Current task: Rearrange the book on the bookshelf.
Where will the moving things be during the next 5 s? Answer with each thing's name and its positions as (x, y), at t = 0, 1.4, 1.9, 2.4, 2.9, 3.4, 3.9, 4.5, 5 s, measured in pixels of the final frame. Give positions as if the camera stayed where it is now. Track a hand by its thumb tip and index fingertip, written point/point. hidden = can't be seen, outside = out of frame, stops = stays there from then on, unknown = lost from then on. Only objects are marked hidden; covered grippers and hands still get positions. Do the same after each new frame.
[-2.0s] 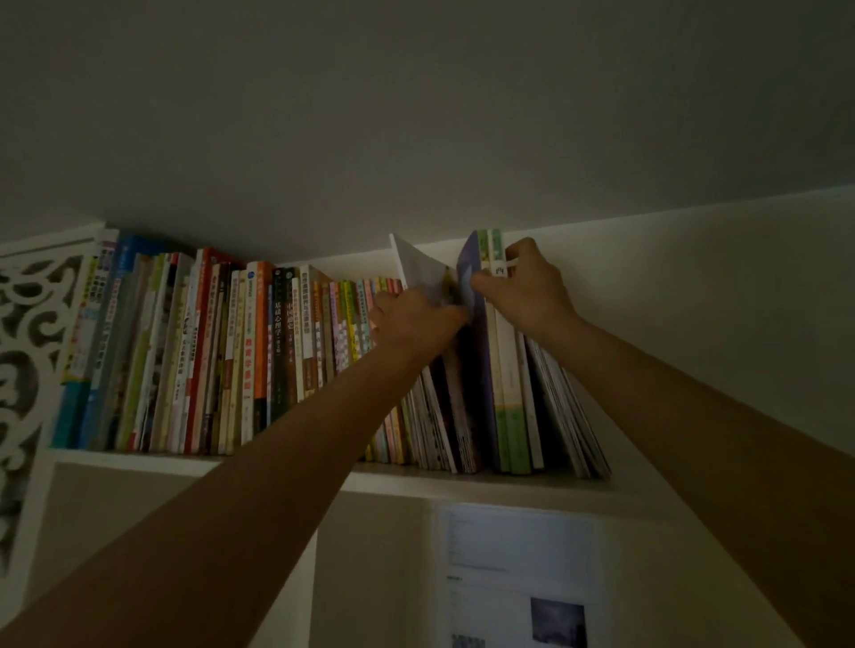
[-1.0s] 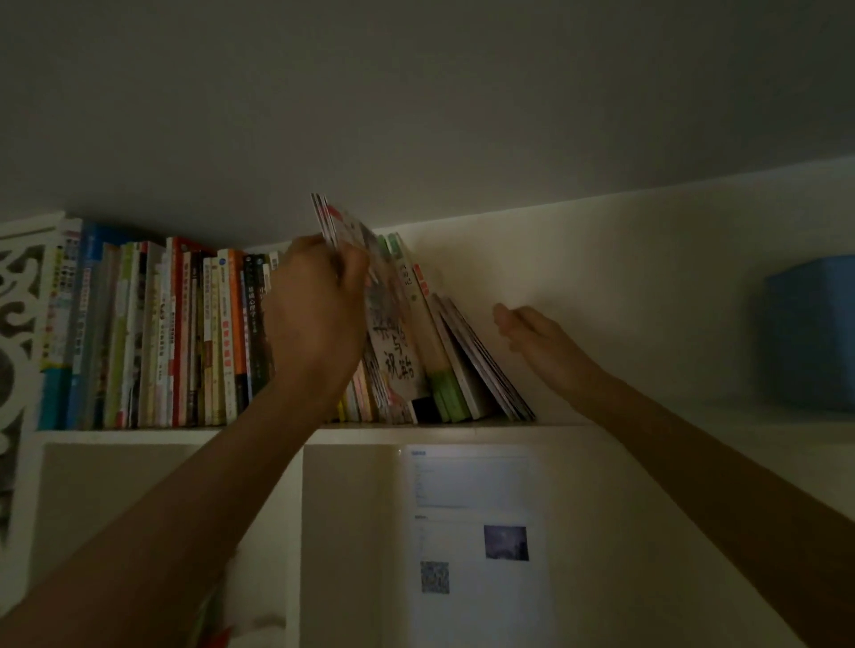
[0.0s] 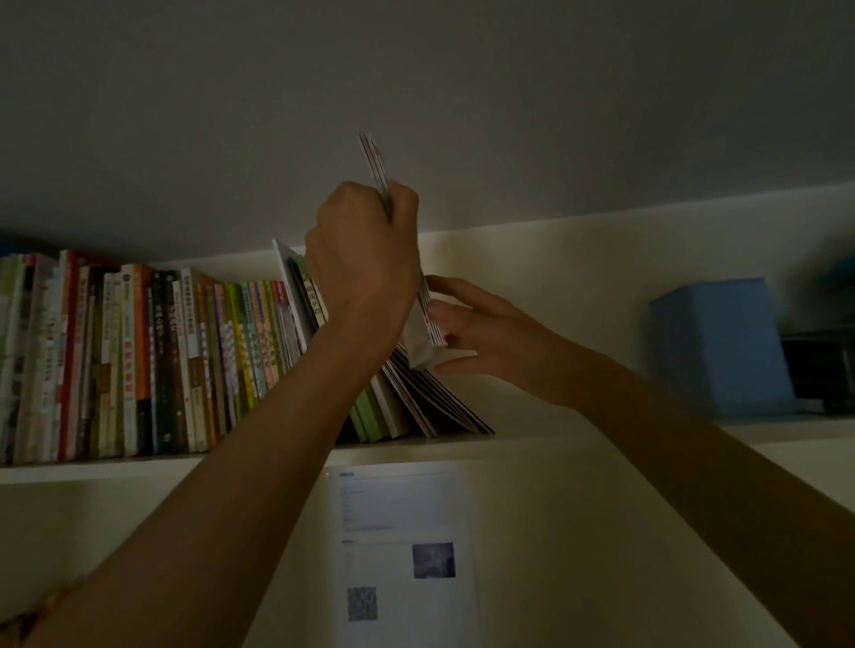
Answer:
bunch of booklets with red illustrated cover: (289, 334) (289, 334) (289, 334) (263, 378) (274, 374) (39, 391) (435, 271) (553, 371) hidden
stack of thin white booklets: (448, 398) (409, 358) (388, 335) (366, 350) (383, 343) (378, 357) (451, 408) (451, 408) (406, 376)
tall white book with dark photo on cover: (301, 321) (301, 321) (301, 321) (265, 356) (297, 343) (275, 345) (386, 376) (386, 376) (342, 350)
cream and green books: (366, 408) (366, 408) (366, 408) (298, 358) (327, 338) (316, 353) (397, 405) (397, 405) (355, 357)
left hand: (382, 170)/(385, 237) (308, 364)/(304, 368) (311, 372)/(289, 367) (315, 367)/(291, 354) (324, 360)/(291, 346) (213, 344)/(190, 332) (336, 244)/(325, 242) (444, 333)/(400, 360) (365, 373)/(322, 363)
right hand: (425, 311)/(405, 280) (418, 378)/(435, 368) (386, 336)/(401, 330) (310, 398)/(372, 315) (350, 378)/(387, 323) (334, 389)/(378, 334) (495, 322)/(465, 366) (475, 348)/(467, 396) (415, 402)/(430, 358)

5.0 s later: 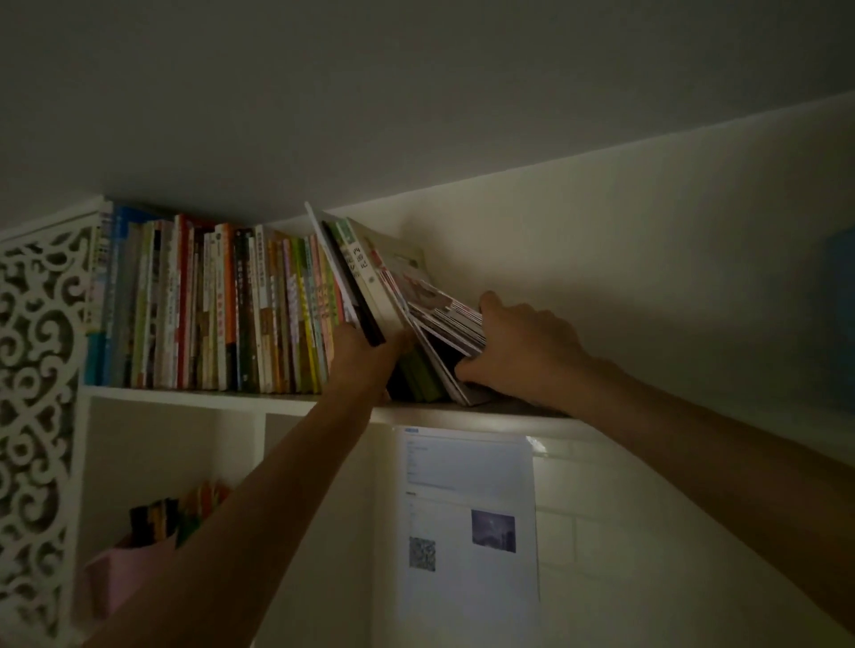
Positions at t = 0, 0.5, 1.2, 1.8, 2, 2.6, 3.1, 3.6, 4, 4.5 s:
stack of thin white booklets: (454, 334) (467, 297) (427, 302) (404, 316) (411, 320) (404, 301) (405, 312) (422, 312) stops
tall white book with dark photo on cover: (347, 301) (339, 290) (303, 283) (284, 291) (276, 297) (225, 289) (159, 281) (96, 299) (18, 296) outside
cream and green books: (381, 310) (380, 304) (360, 300) (359, 308) (353, 299) stops
left hand: (405, 329)/(368, 317) (404, 314)/(385, 296) (370, 308)/(366, 302) (358, 299)/(340, 249) (340, 298)/(309, 256) (274, 292)/(282, 311) (183, 286)/(188, 265) (110, 311)/(104, 273) (35, 307)/(34, 281) (21, 314)/(21, 286)
right hand: (450, 363)/(475, 315) (437, 272)/(465, 264) (382, 286)/(424, 261) (355, 316)/(398, 240) (354, 317)/(403, 236) (333, 313)/(399, 242) (333, 308)/(394, 244) (278, 367)/(266, 327) (217, 348)/(210, 313) (173, 332)/(200, 303)

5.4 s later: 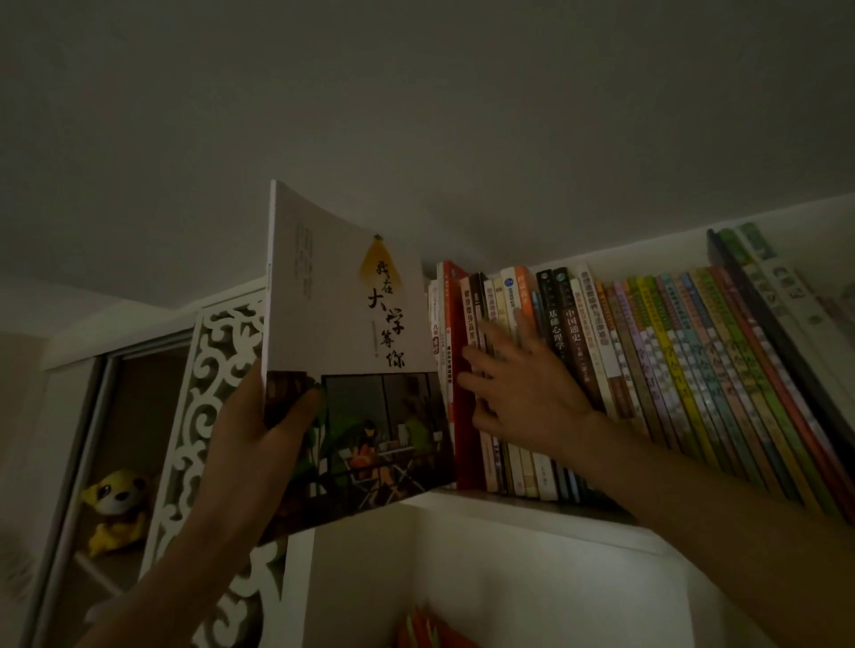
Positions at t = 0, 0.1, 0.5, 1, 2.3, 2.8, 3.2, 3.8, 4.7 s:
tall white book with dark photo on cover: (354, 363) (359, 355) (426, 365) (466, 374) (510, 368) stops
cream and green books: (802, 341) (802, 341) (802, 341) (802, 341) (848, 375) outside (826, 290) (464, 384) (412, 401)
set of thin colourful books: (708, 387) (726, 382) (744, 381) stops
group of black, orange and cream books: (541, 381) (553, 380) (573, 379) (561, 380) (561, 381) (561, 381) (561, 381) (561, 381) (549, 379)
left hand: (319, 383)/(318, 356) (327, 368)/(328, 341) (395, 372)/(393, 335) (455, 372)/(423, 356) outside/(823, 339) outside/(818, 300) (792, 235)/(718, 186) (432, 333)/(382, 292) (382, 357)/(346, 322)
right hand: (471, 408)/(476, 381) (484, 405)/(490, 380) (502, 414)/(501, 388) (494, 408)/(490, 390) outside outside (851, 396)/outside (637, 392)/(615, 341) (525, 417)/(508, 376)

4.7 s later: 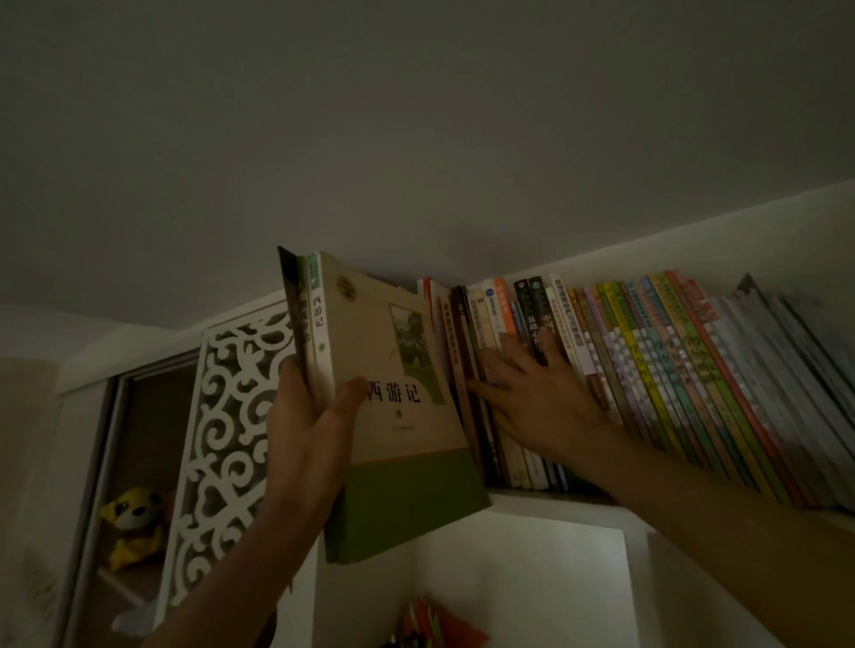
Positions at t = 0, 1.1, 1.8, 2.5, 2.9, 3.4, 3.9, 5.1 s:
stack of thin white booklets: (795, 394) (795, 394) (795, 394) (795, 394) (795, 394) (795, 394) outside outside
cream and green books: (387, 408) (458, 353) (460, 382) (467, 384) (467, 385) (477, 381) stops
cream paperback with red title: hidden (537, 370) (536, 373) (532, 383) (502, 381) stops
set of thin colourful books: (668, 381) (753, 365) (752, 364) (752, 365) (744, 365) stops
group of black, orange and cream books: (521, 381) (585, 376) (587, 377) (582, 376) (549, 379) stops
left hand: (362, 371)/(331, 343) (443, 334)/(418, 308) (459, 355)/(418, 331) (470, 366)/(433, 331) (463, 366)/(443, 333) outside outside outside
right hand: (500, 416)/(483, 380) (539, 410)/(523, 377) (538, 408)/(519, 376) (532, 391)/(530, 340) (505, 415)/(496, 374) outside outside outside

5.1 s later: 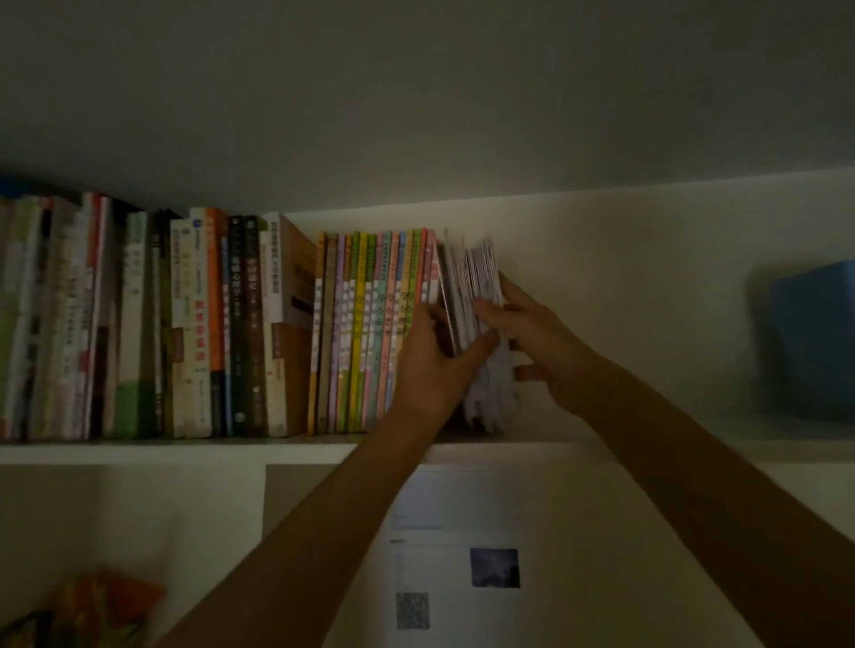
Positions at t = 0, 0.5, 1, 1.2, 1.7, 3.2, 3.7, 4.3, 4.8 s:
stack of thin white booklets: (478, 334) (431, 344) (421, 351) (414, 349) (422, 351) (428, 344) (428, 344) (442, 344) (461, 341)
cream paperback with red title: (179, 327) (179, 327) (179, 327) (179, 327) (189, 333) (119, 272) (154, 308) (195, 287) (250, 287)
set of thin colourful books: (371, 331) (348, 337) (337, 339) (332, 334) (332, 334) (332, 334) (338, 335) (358, 332) (364, 333)
left hand: (491, 329)/(467, 298) (357, 328)/(271, 280) (285, 357)/(229, 299) (276, 351)/(241, 296) (258, 249)/(251, 202) (34, 200)/(37, 166) (88, 253)/(92, 221) (151, 239)/(152, 216) (212, 241)/(213, 218)
right hand: (474, 296)/(475, 265) (382, 383)/(445, 293) (369, 312)/(433, 274) (361, 321)/(433, 264) (387, 298)/(391, 240) (321, 358)/(308, 316) (332, 346)/(316, 338) (333, 328)/(321, 326) (354, 345)/(328, 336)

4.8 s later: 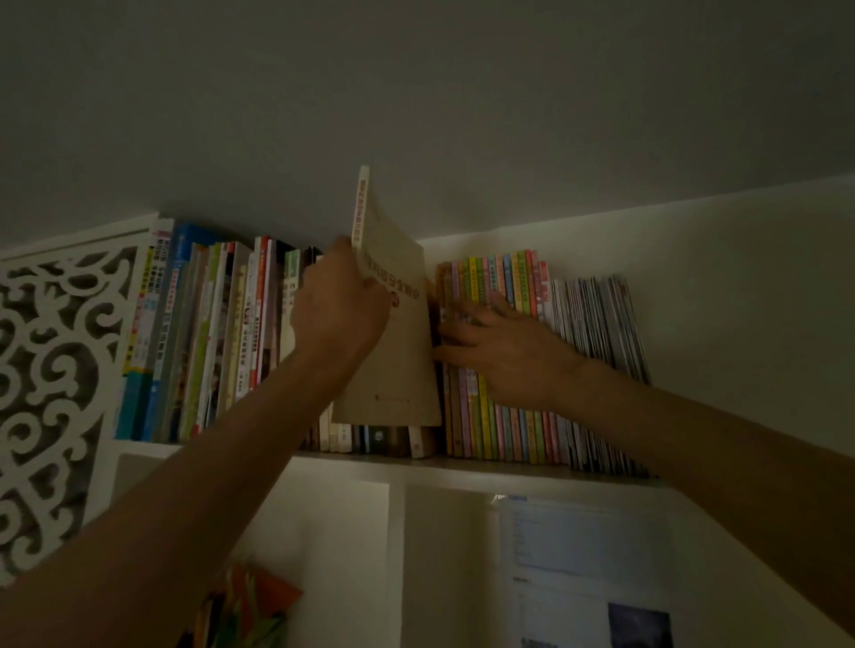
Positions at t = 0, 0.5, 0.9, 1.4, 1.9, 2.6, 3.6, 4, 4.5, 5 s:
stack of thin white booklets: (604, 367) (599, 363) (605, 384) (605, 381) (586, 382) (582, 382) (612, 375) (615, 383) (594, 380) (592, 381)
cream paperback with red title: (390, 314) (405, 356) (410, 355) (421, 356) (415, 352) stops
left hand: (364, 273)/(364, 252) (407, 306)/(361, 269) (435, 349)/(390, 286) (471, 369)/(423, 297) (471, 400)/(428, 322) (501, 422)/(505, 407) (531, 300)/(554, 281) (594, 367)/(552, 284) (575, 373)/(515, 292) (565, 397)/(515, 333)
right hand: (484, 370)/(456, 360) (487, 359)/(435, 336) (559, 320)/(611, 253) (549, 353)/(572, 288) (534, 367)/(582, 285) (529, 386)/(582, 298) (574, 369)/(602, 330) (618, 393)/(587, 358) (584, 392)/(581, 351) (606, 399)/(590, 370)

